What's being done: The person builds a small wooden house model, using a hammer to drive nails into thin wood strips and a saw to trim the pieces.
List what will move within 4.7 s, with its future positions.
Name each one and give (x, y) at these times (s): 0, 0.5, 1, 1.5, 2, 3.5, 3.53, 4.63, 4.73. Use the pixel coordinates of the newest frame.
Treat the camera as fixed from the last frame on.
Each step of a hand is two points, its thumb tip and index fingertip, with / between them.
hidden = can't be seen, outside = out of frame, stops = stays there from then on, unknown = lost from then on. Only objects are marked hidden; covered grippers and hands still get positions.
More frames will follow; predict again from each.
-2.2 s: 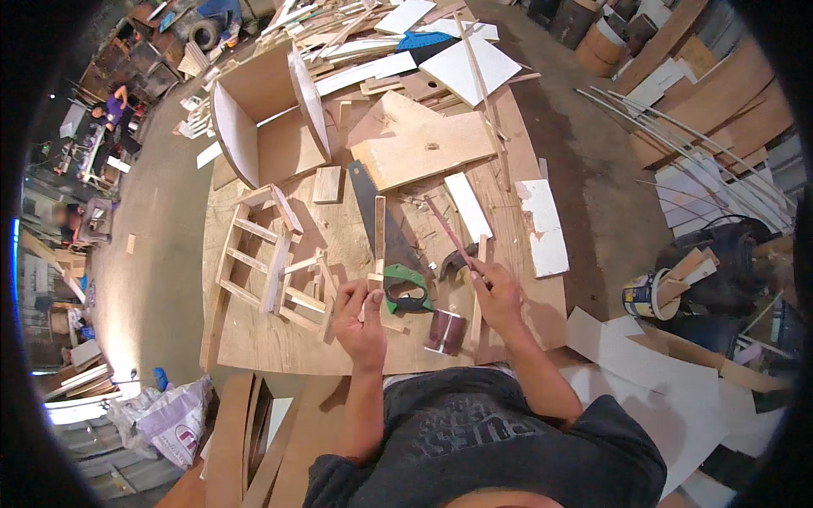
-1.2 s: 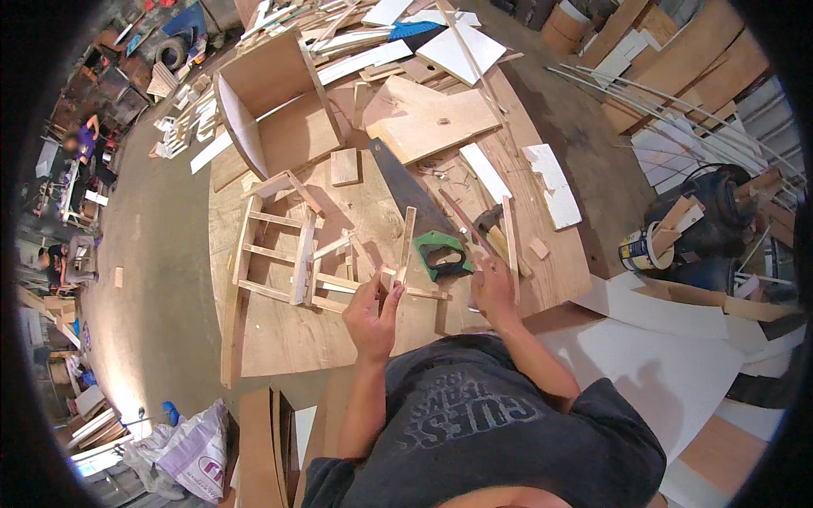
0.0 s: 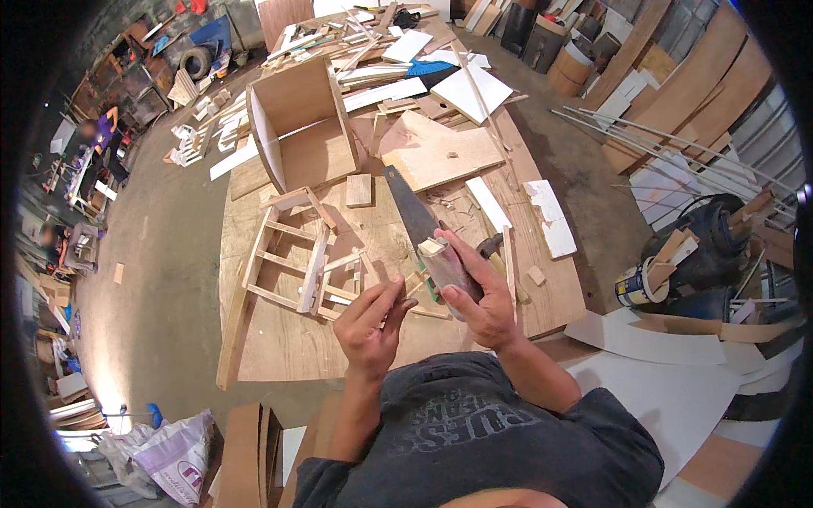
house-shaped frame of thin wood strips: (412, 292) (410, 283) (421, 289) (414, 284) (416, 280) (412, 258) (409, 254) (429, 286) (421, 280)
sandpaper-wrapped sanding block: (448, 272) (446, 281) (440, 267) (440, 280) (437, 274) (435, 260) (436, 265) (440, 259) (439, 266)
left hand: (409, 298)/(398, 274) (414, 295)/(408, 277) (419, 297)/(416, 278) (411, 294)/(412, 274) (412, 290)/(413, 270) (411, 273)/(410, 253) (406, 271)/(404, 251) (427, 294)/(429, 280) (420, 287)/(420, 272)
right hand: (445, 290)/(447, 237) (443, 289)/(437, 253) (437, 279)/(433, 248) (439, 281)/(433, 254) (440, 275)/(435, 248) (437, 261)/(434, 232) (436, 267)/(433, 237) (443, 264)/(440, 235) (442, 272)/(440, 243)

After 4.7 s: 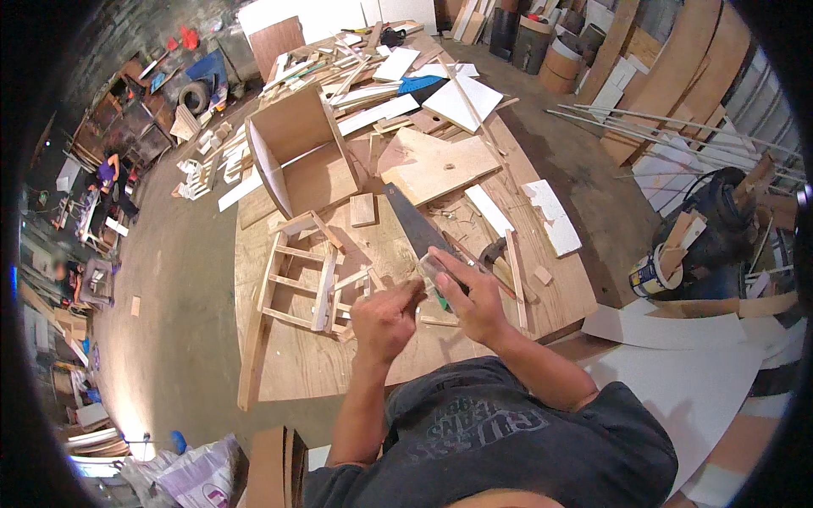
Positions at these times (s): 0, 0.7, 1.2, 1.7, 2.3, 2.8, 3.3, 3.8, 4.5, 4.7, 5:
house-shaped frame of thin wood strips: (420, 287) (433, 270) (413, 266) (375, 314) (356, 302) (375, 317) (353, 306) (376, 313) (361, 302) (328, 299) (330, 308)
sandpaper-wrapped sanding block: (438, 273) (454, 261) (455, 262) (427, 288) (381, 301) (385, 281) (374, 300) (382, 276) (382, 287) (378, 301) (382, 290)
left hand: (420, 294)/(419, 280) (423, 272)/(430, 259) (403, 271)/(403, 256) (361, 305)/(359, 282) (361, 310)/(359, 293) (373, 323)/(376, 307) (355, 310)/(356, 295) (372, 320)/(375, 307) (362, 312)/(363, 296) (352, 301)/(350, 285) (364, 312)/(365, 296)
right hand: (439, 277)/(435, 250) (454, 263)/(447, 240) (455, 264)/(448, 241) (434, 277)/(433, 245) (380, 305)/(382, 274) (383, 284)/(387, 255) (376, 306)/(374, 276) (384, 282)/(384, 253) (383, 286)/(384, 260) (378, 295)/(378, 268) (383, 287)/(384, 263)

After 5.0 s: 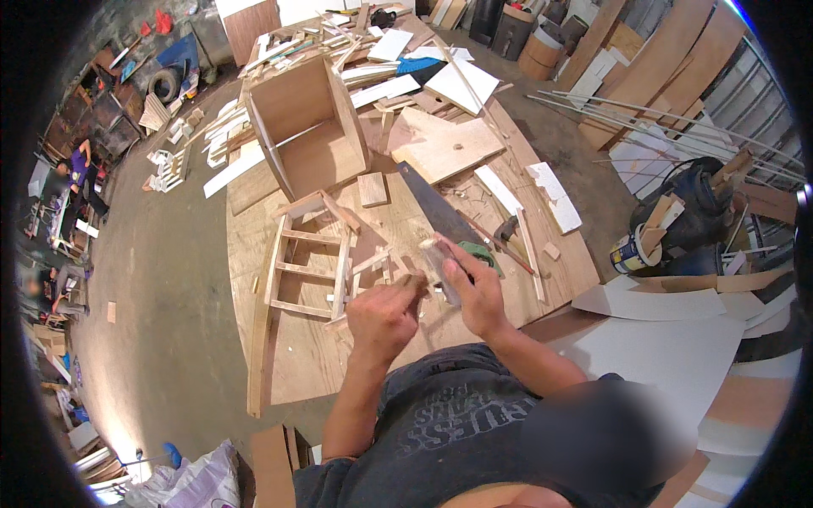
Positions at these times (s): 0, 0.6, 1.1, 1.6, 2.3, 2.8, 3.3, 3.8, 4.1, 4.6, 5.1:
house-shaped frame of thin wood strips: (381, 292) (383, 290) (380, 288) (379, 304) (365, 313) (371, 324) (364, 295) (413, 290) (409, 320) (416, 343) (430, 361)
sandpaper-wrapped sanding block: (442, 268) (448, 265) (454, 264) (455, 262) (453, 266) (455, 266) (449, 285) (487, 261) (480, 277) (484, 294) (484, 294)
left hand: (418, 293)/(423, 276) (419, 294)/(430, 277) (423, 299)/(432, 283) (437, 305)/(444, 290) (432, 308)/(441, 291) (436, 309)/(440, 292) (421, 299)/(426, 278) (394, 296)/(387, 274) (370, 291)/(356, 271) (351, 296)/(345, 276) (352, 322)/(332, 295)
right hand: (447, 264)/(439, 240) (452, 262)/(443, 243) (461, 251)/(451, 230) (462, 248)/(450, 230) (458, 259)/(450, 241) (459, 259)/(452, 236) (455, 279)/(445, 256) (481, 263)/(491, 237) (475, 294)/(471, 273) (472, 285)/(468, 252) (471, 296)/(471, 262)

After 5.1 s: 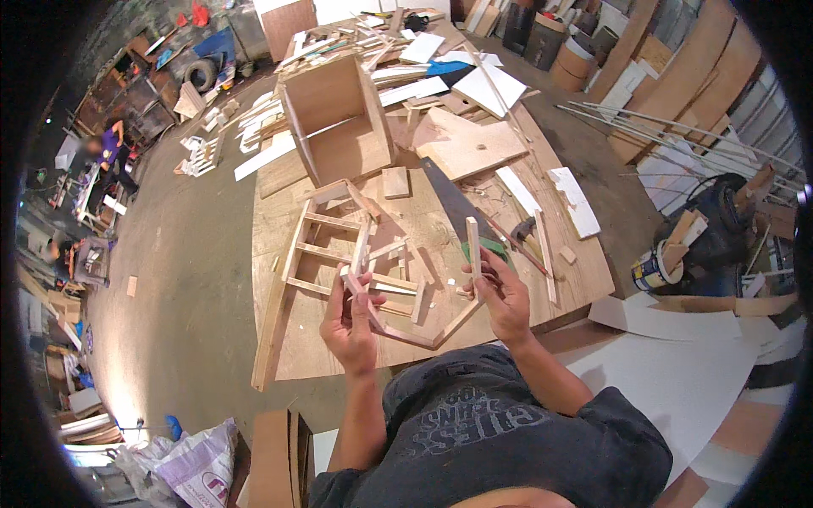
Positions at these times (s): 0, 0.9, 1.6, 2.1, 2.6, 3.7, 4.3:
house-shaped frame of thin wood strips: (429, 340) (458, 358) (485, 289) (487, 276) (479, 287) (467, 277) (483, 270)
narrow straight wood strip: (546, 255) (546, 255) (546, 255) (546, 255) (546, 255) (546, 255) (542, 236)
left hand: (358, 293)/(342, 267) (414, 283)/(409, 263) (480, 306)/(451, 261) (494, 280)/(475, 245) (487, 288)/(478, 263) (446, 283)/(442, 266) (461, 268)/(455, 259)
right hand: (476, 281)/(479, 249) (512, 298)/(515, 278) (556, 251)/(559, 241) (539, 238)/(533, 231) (519, 257)/(503, 262) (491, 280)/(492, 261) (531, 260)/(534, 247)

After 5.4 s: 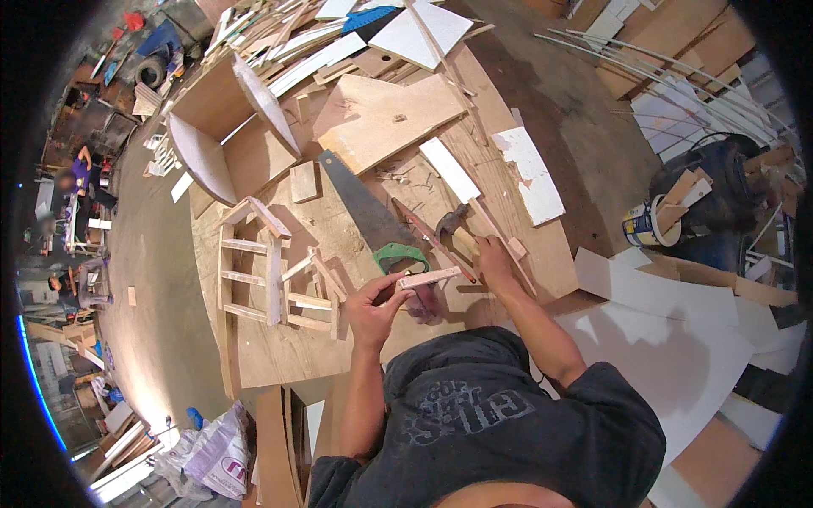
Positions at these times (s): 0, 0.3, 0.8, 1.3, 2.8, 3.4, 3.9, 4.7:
house-shaped frame of thin wood strips: (427, 278) (413, 291) (365, 307) (325, 329) (316, 332) (319, 295) (325, 314) (288, 309)
red hacksaw blade: (434, 240) (441, 212) (450, 206) stops
claw hammer with wooden handle: (453, 225) (459, 219) (479, 243) (391, 304) (379, 299) (423, 285) (379, 324) (351, 358)
narrow straight wood strip: (500, 241) (480, 269) stops
left hand: (407, 293)/(400, 276) (393, 311)/(382, 295) (347, 327)/(332, 313) (324, 339)/(306, 326) (313, 343)/(296, 329) (322, 326)/(306, 295) (335, 330)/(310, 296) (328, 335)/(302, 310)
right hand: (474, 257)/(475, 242) (476, 254)/(481, 241) (483, 294)/(475, 282) (405, 356)/(396, 348) (399, 346)/(401, 354) (435, 327)/(430, 321) (396, 357)/(389, 327) (382, 380)/(368, 358)

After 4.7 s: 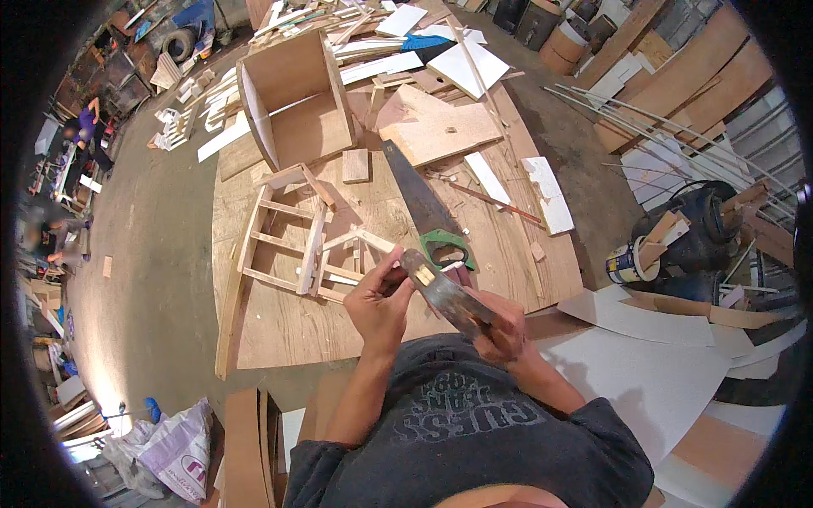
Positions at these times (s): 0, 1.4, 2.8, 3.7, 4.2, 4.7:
house-shaped frame of thin wood strips: (377, 244) (399, 236) (412, 181) (444, 224) (421, 225) (371, 233)
claw hammer with wooden handle: (445, 292) (487, 248) stops
left hand: (413, 276)/(396, 245) (377, 250)/(380, 233) (374, 295)/(373, 273) (438, 301)/(427, 290) (414, 308)/(407, 296) (385, 312)/(379, 302)
right hand: (465, 321)/(462, 292) (491, 277)/(499, 260) (476, 245)/(490, 215) (492, 262)/(495, 240) (468, 267)/(475, 241) (449, 278)/(449, 263)

